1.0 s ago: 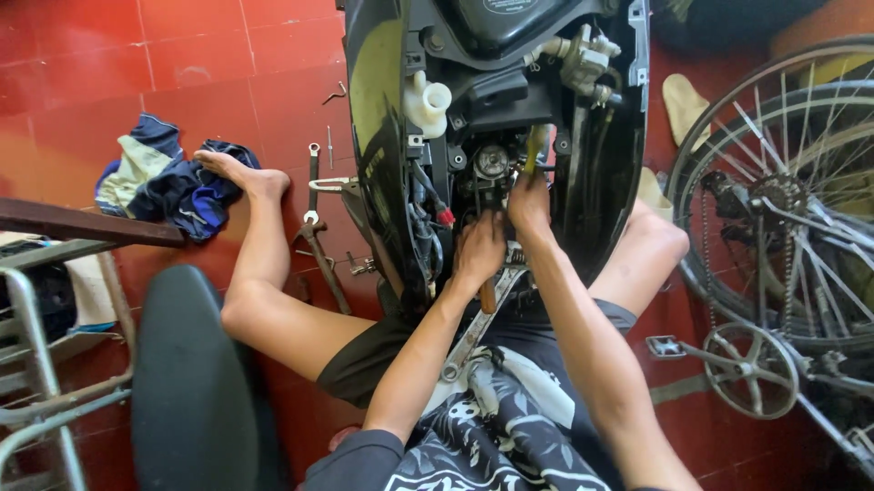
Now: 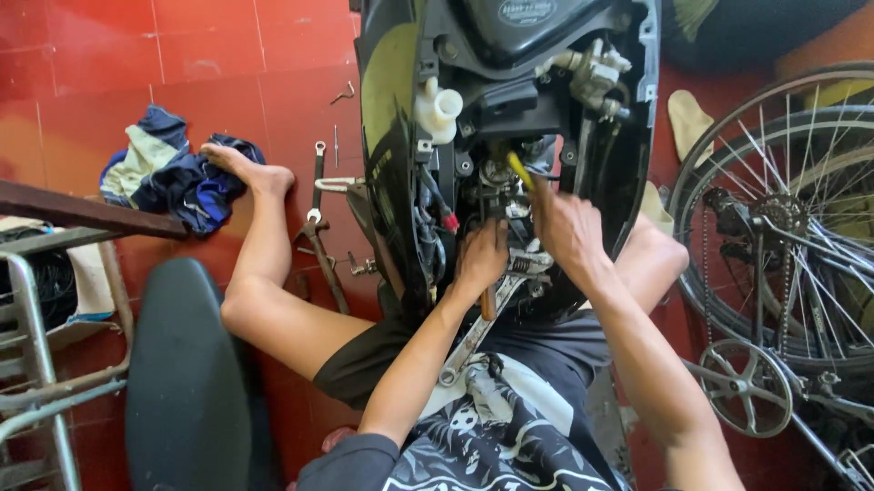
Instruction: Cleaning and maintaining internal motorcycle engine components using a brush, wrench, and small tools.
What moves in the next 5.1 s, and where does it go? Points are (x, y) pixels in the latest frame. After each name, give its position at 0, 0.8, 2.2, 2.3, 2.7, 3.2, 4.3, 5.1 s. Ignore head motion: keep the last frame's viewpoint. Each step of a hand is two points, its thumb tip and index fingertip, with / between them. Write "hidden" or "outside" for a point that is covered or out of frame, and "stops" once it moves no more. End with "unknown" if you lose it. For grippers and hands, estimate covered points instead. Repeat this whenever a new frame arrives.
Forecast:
yellow-handled brush: (520, 170) (546, 168) (521, 205) (520, 202) (521, 223) (534, 209) (511, 206) (501, 199)
right hand: (535, 199)/(532, 180) (562, 196)/(566, 187) (549, 233)/(538, 218) (538, 220)/(529, 209) (547, 246)/(537, 232) (561, 235)/(554, 223) (547, 221)/(530, 213) (523, 225)/(525, 215)

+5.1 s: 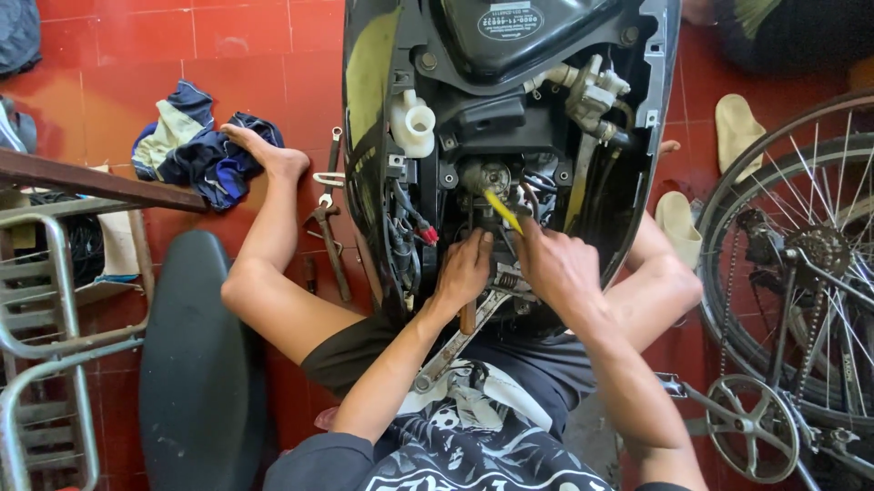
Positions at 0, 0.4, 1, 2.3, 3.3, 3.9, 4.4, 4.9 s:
yellow-handled brush: (500, 207) (531, 184) (501, 209) (526, 240) (489, 221) (534, 195) (511, 213) (492, 230)
wooden-handled tool: (470, 292) (464, 315) (461, 326) hidden hidden (458, 343) (460, 324) (456, 327)
left hand: (488, 234)/(490, 247) (497, 254)/(495, 259) (491, 269)/(488, 281) (501, 282)/(493, 287) (507, 283)/(495, 292) (506, 283)/(496, 288) (502, 271)/(494, 283) (497, 270)/(489, 286)
right hand: (519, 237)/(524, 227) (545, 206)/(549, 191) (520, 227)/(518, 214) (520, 243)/(517, 224) (468, 203)/(468, 203) (517, 172)/(510, 165) (498, 198)/(501, 181) (475, 214)/(471, 199)

